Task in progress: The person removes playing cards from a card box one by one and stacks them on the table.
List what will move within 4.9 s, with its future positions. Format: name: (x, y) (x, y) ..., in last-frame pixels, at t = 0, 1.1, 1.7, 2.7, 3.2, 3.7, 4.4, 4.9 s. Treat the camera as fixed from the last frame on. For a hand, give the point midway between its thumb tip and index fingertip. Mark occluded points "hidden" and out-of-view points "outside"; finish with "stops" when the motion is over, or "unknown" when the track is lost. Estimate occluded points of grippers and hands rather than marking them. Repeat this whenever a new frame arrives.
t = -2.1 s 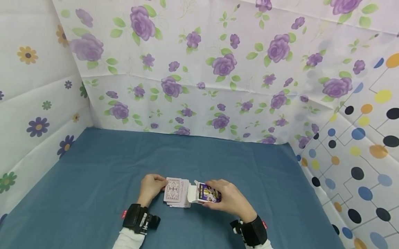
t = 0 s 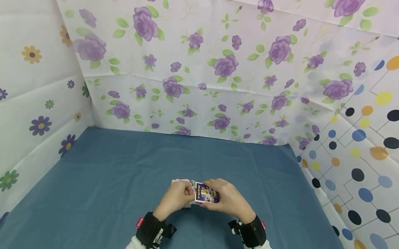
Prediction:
red-backed playing card: hidden (189, 188) (185, 181) (179, 181) (179, 189) (179, 192) (178, 198) (178, 198)
left hand: (191, 195) (183, 185) (176, 178) (170, 176) (172, 182) (172, 187) (188, 182) (190, 196)

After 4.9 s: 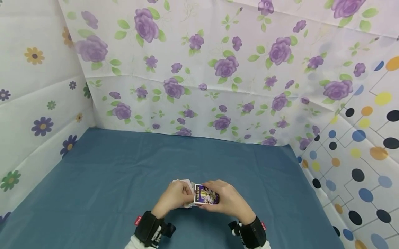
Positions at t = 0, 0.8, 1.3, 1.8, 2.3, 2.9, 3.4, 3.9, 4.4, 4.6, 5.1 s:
red-backed playing card: hidden (190, 190) (185, 188) (184, 181) (178, 180) (176, 187) (178, 191) (179, 192) (180, 195) stops
left hand: (191, 196) (189, 193) (180, 182) (175, 175) (172, 173) (168, 179) (170, 183) (170, 185) (172, 185) (171, 183) (192, 187)

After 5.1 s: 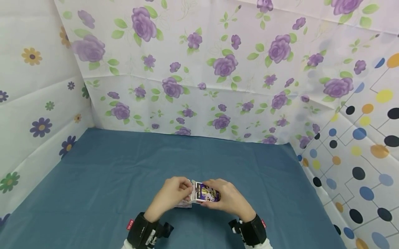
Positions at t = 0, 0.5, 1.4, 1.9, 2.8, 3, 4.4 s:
red-backed playing card: hidden hidden (191, 190) (189, 188) (185, 183) (184, 182) (178, 191)
left hand: (191, 187) (192, 196) (190, 193) (185, 186) (174, 173) (174, 172) (170, 183)

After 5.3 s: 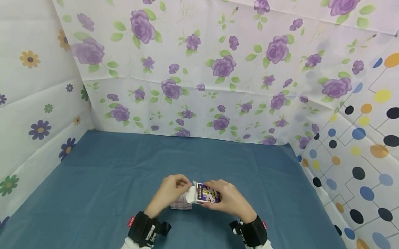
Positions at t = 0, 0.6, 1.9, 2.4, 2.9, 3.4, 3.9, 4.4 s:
red-backed playing card: hidden hidden (189, 191) (186, 189) (183, 185) (179, 184) (173, 184) (174, 190)
left hand: (188, 183) (192, 194) (186, 190) (181, 187) (174, 183) (170, 177) (168, 175) (167, 181)

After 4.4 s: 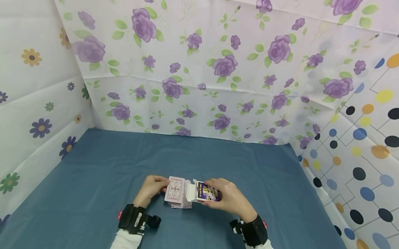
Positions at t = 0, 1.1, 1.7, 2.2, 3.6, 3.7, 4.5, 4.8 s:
red-backed playing card: (175, 190) (177, 193) (178, 198) stops
red-backed playing card: hidden hidden hidden hidden (189, 191) (188, 190) (186, 184) (184, 182)
left hand: (168, 180) (170, 185) (171, 179) (192, 190) (188, 191) (188, 188) (178, 177) (177, 176)

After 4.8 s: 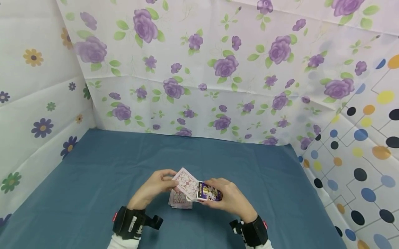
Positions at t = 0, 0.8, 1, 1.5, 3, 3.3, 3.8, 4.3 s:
red-backed playing card: (185, 183) (177, 184) (176, 182) (176, 190) (179, 196) stops
left hand: (177, 177) (171, 171) (169, 170) (169, 178) (174, 175) (192, 187) (191, 196) (193, 194)

